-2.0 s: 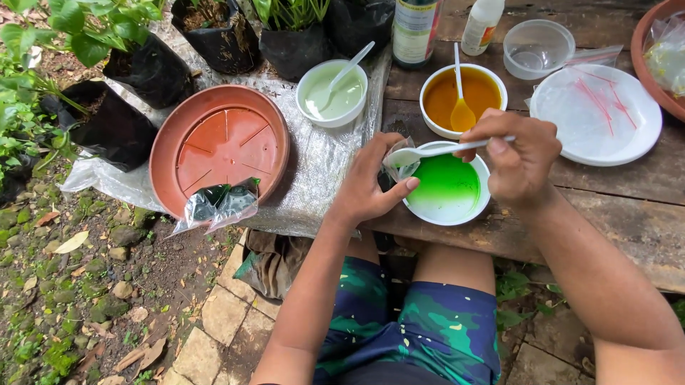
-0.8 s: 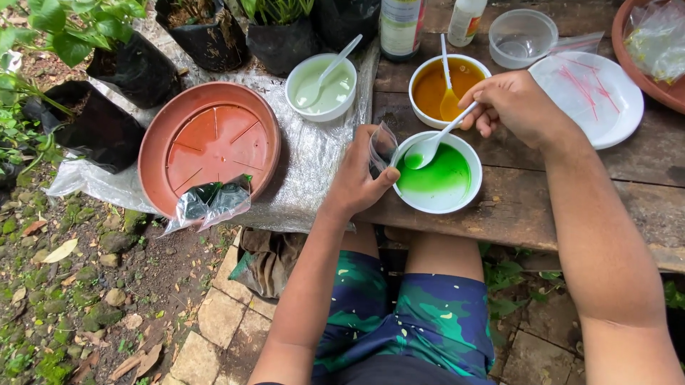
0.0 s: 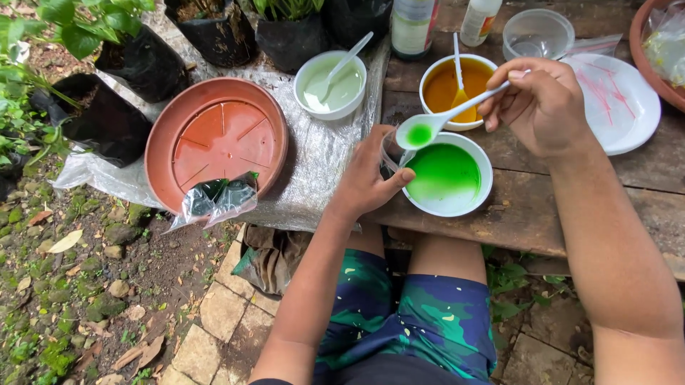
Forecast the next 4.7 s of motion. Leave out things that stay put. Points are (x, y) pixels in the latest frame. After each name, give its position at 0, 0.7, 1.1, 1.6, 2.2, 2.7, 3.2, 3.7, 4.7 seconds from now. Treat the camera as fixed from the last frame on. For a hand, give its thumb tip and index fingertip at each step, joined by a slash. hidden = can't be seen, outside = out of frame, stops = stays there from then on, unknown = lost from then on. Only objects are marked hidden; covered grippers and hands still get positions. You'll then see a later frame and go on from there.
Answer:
white plastic spoon: (456, 110) (443, 116) (451, 112) (464, 145) (449, 140) (466, 120) (438, 118) (436, 122) (456, 137)
right hand: (509, 80)/(489, 88) (496, 96)/(472, 100) (510, 84)/(485, 89) (491, 81)/(481, 109) (481, 93)/(470, 117) (514, 60)/(497, 89) (498, 74)/(471, 94) (496, 84)/(470, 102) (487, 83)/(477, 111)

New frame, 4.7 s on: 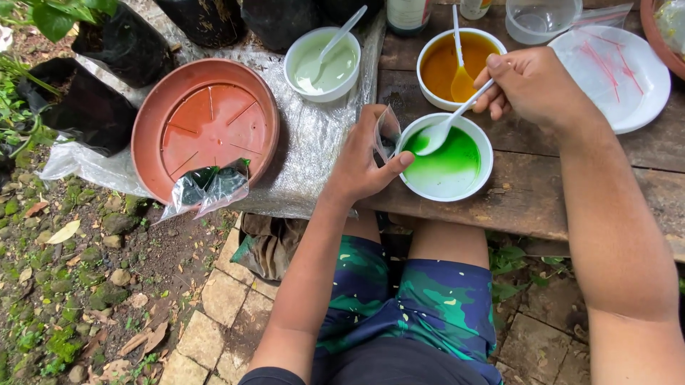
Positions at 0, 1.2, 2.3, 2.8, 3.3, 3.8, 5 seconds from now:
white plastic spoon: (455, 115) (466, 86) (459, 87) (465, 127) (450, 118) (461, 98) (462, 87)
right hand: (488, 57)/(477, 87) (526, 23)/(501, 56) (525, 27)/(495, 56) (488, 68)/(482, 100) (485, 68)/(475, 97) (512, 41)/(492, 71) (531, 22)/(503, 53)

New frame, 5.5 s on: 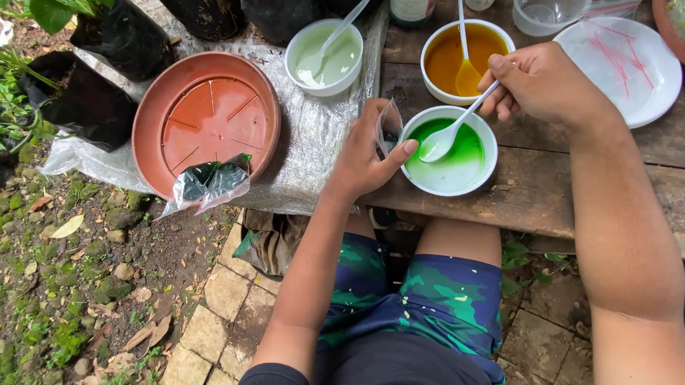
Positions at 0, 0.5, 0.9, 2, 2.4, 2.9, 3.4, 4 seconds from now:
white plastic spoon: (459, 121) (453, 108) (463, 80) (483, 91) (489, 126) (489, 151) (484, 145) (487, 145)
left hand: (414, 140)/(395, 122) (412, 141)/(394, 121) (413, 139)/(395, 120) (413, 139)/(394, 121) (410, 141)/(390, 123) (414, 150)/(385, 122) (407, 152)/(382, 122) (404, 140)/(383, 122)
right hand: (489, 57)/(481, 91) (494, 56)/(481, 84) (528, 18)/(500, 53) (537, 6)/(518, 46) (521, 96)/(518, 110) (513, 153)/(513, 145) stops

